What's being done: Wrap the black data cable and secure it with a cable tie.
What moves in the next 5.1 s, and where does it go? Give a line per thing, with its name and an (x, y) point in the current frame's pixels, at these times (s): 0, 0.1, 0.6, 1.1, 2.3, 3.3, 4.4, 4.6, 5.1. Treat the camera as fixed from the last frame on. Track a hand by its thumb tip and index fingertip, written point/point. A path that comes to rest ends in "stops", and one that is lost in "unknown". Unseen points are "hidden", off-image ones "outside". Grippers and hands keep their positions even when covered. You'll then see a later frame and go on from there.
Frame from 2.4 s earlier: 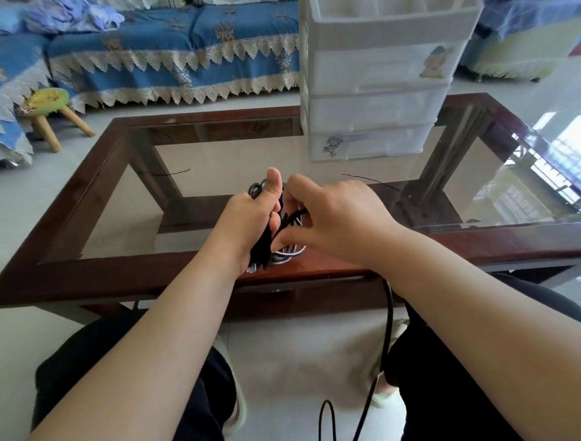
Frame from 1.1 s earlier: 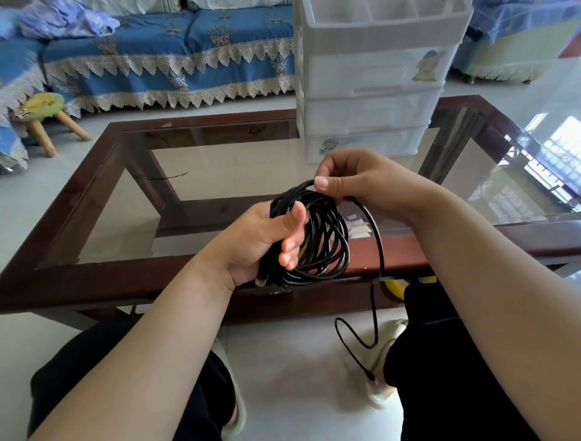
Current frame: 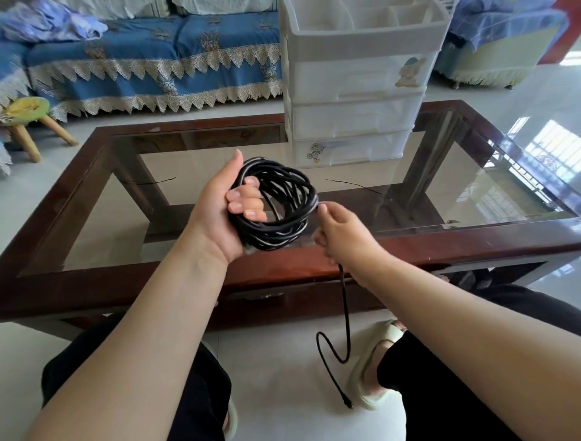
black data cable: (274, 204) (270, 203) (216, 192) (263, 225) (280, 248) (278, 222) (262, 219) (280, 248) (288, 271)
left hand: (241, 151)/(248, 181) (231, 154)/(240, 182) (155, 143)/(193, 175) (266, 161)/(267, 210) (308, 215)/(291, 236) (252, 163)/(263, 210) (259, 161)/(269, 204) (264, 171)/(302, 206) (288, 182)/(313, 213)
right hand: (318, 204)/(302, 212) (312, 217)/(300, 210) (297, 269)/(279, 243) (285, 222)/(270, 220) (282, 209)/(288, 207) (282, 150)/(285, 195) (262, 255)/(276, 230) (259, 253)/(264, 204) (254, 256)/(262, 195)

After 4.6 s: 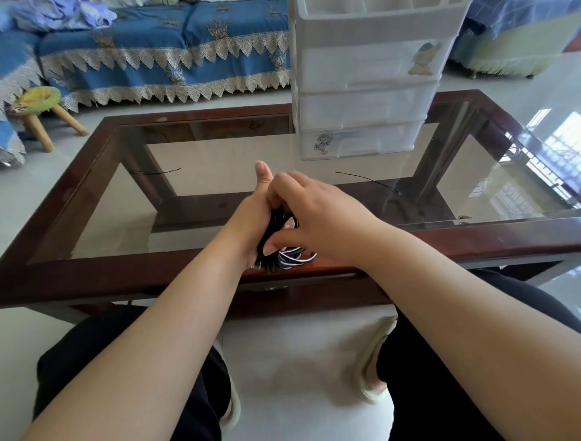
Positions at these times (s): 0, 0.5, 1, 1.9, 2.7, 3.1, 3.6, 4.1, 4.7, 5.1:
black data cable: (282, 241) (290, 265) (296, 257) (301, 221) (304, 210) (305, 212) (307, 214) (311, 235) (311, 232) (324, 226)
thin black cable tie: (363, 177) (363, 177) (363, 177) (363, 177) (356, 179) (297, 159) (291, 172) (307, 179) (326, 185) hidden
left hand: (267, 162)/(306, 198) (291, 174)/(317, 206) (272, 164)/(311, 213) (294, 207)/(295, 208) (298, 202)/(290, 203) (315, 184)/(296, 202) (312, 173)/(297, 205) (324, 198)/(305, 221) (328, 218)/(314, 217) (338, 234)/(320, 217)
right hand: (260, 245)/(267, 196) (255, 249)/(265, 186) (255, 231)/(276, 206) (278, 163)/(293, 176) (367, 184)/(379, 187) (306, 174)/(315, 192) (302, 185)/(320, 201) (298, 169)/(291, 184) (302, 168)/(303, 215) (303, 210)/(309, 229)

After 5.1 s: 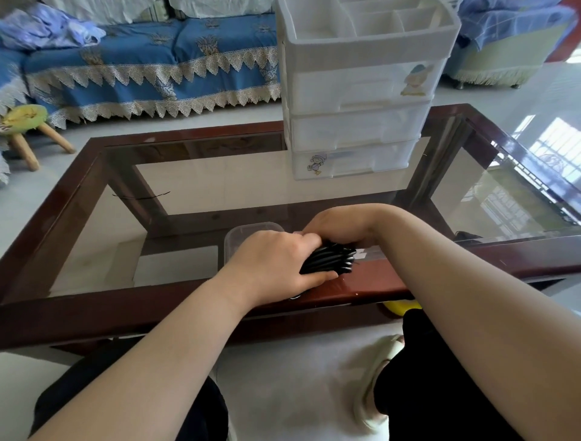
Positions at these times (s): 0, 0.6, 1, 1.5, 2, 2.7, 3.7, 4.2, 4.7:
black data cable: (322, 259) (335, 259) (328, 270) (332, 275) (319, 283) (297, 276) (270, 335) (260, 345) (270, 323)
thin black cable tie: hidden hidden hidden (322, 223) (317, 227) (296, 220) (271, 269) (274, 275) (278, 266)
left hand: (338, 269)/(318, 248) (348, 271)/(322, 248) (344, 263)/(322, 233) (341, 250)/(317, 238) (330, 241)/(316, 242) (316, 238)/(293, 239) (300, 292)/(297, 283) (291, 305)/(285, 298) (303, 297)/(293, 283)
right hand: (300, 241)/(306, 259) (312, 249)/(297, 246) (311, 230)/(312, 234) (314, 206)/(317, 210) (319, 215)/(315, 215) (330, 194)/(326, 186) (287, 267)/(292, 259) (315, 266)/(297, 266) (289, 268)/(299, 266)

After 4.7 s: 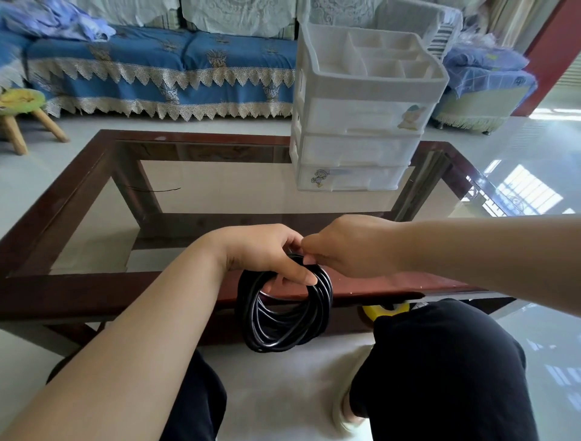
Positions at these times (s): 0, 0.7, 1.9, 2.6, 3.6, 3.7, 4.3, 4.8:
black data cable: (284, 303) (237, 230) (294, 234) (289, 241) (288, 254) (286, 253) (269, 234) (245, 195)
thin black cable tie: (298, 253) hidden (303, 217) (301, 217) (295, 221) (296, 222) hidden hidden
left hand: (314, 282)/(306, 270) (289, 222)/(282, 216) (311, 223)/(294, 208) (311, 220)/(290, 208) (306, 228)/(286, 217) (307, 231)/(287, 216) (277, 203)/(259, 199) (229, 162)/(222, 175)
right hand: (303, 257)/(310, 258) (301, 220)/(302, 233) (308, 217)/(312, 218) (322, 224)/(317, 218) (300, 213)/(303, 210) (297, 222)/(305, 218) (275, 190)/(260, 210) (264, 187)/(246, 203)

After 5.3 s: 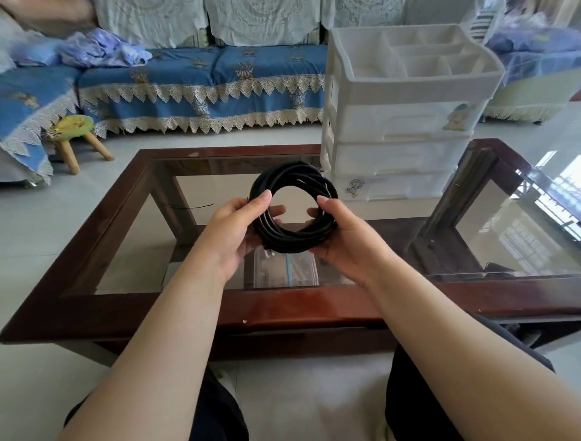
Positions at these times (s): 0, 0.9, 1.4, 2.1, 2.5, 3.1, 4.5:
black data cable: (293, 206) (269, 270) (156, 248) (157, 249) (220, 255) (310, 256) (336, 260)
thin black cable tie: hidden (274, 300) (185, 268) (189, 266) hidden hidden hidden
thin black cable tie: (192, 207) (192, 207) (192, 207) (225, 201) (251, 196) (307, 210) (336, 219)
left hand: (272, 193)/(268, 199) (263, 242)/(257, 246) (152, 224)/(143, 236) (155, 208)/(141, 244) (214, 205)/(213, 231) (313, 204)/(302, 234) (343, 239)/(341, 232)
right hand: (314, 202)/(308, 214) (279, 224)/(284, 217) (213, 225)/(217, 218) (208, 231)/(211, 229) (261, 213)/(264, 231) (322, 232)/(327, 239) (338, 230)/(335, 214)

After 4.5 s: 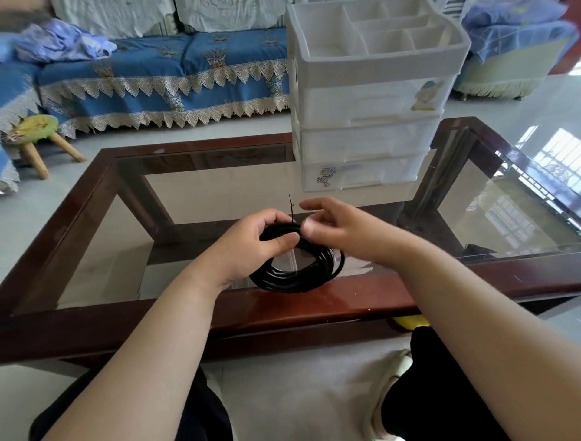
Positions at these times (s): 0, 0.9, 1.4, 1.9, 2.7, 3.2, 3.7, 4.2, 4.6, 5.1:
black data cable: (297, 257) (298, 275) (304, 291) (298, 306) (277, 306) (292, 303) (286, 302) (285, 294) (289, 307) (287, 330)
thin black cable tie: hidden (299, 303) (304, 322) (293, 338) (268, 330) (287, 335) (283, 331) (285, 327) (285, 342) (277, 357)
thin black cable tie: (292, 214) (291, 227) (303, 237) (305, 249) (305, 275) (299, 247) (297, 259) (290, 235) (295, 249) (289, 277)
left hand: (302, 234)/(301, 227) (297, 245)/(301, 244) (305, 256)/(309, 251) (310, 263)/(312, 262) (299, 285)/(298, 281) (299, 268)/(299, 266) (293, 270)/(292, 268) (291, 253)/(288, 257) (293, 267)/(303, 267) (299, 285)/(300, 291)
right hand: (295, 226)/(296, 208) (307, 229)/(310, 235) (303, 230)/(292, 205) (308, 246)/(309, 245) (305, 270)/(312, 274) (309, 236)/(308, 236) (299, 260)/(305, 281) (301, 238)/(309, 259) (298, 246)/(302, 252) (287, 270)/(315, 282)

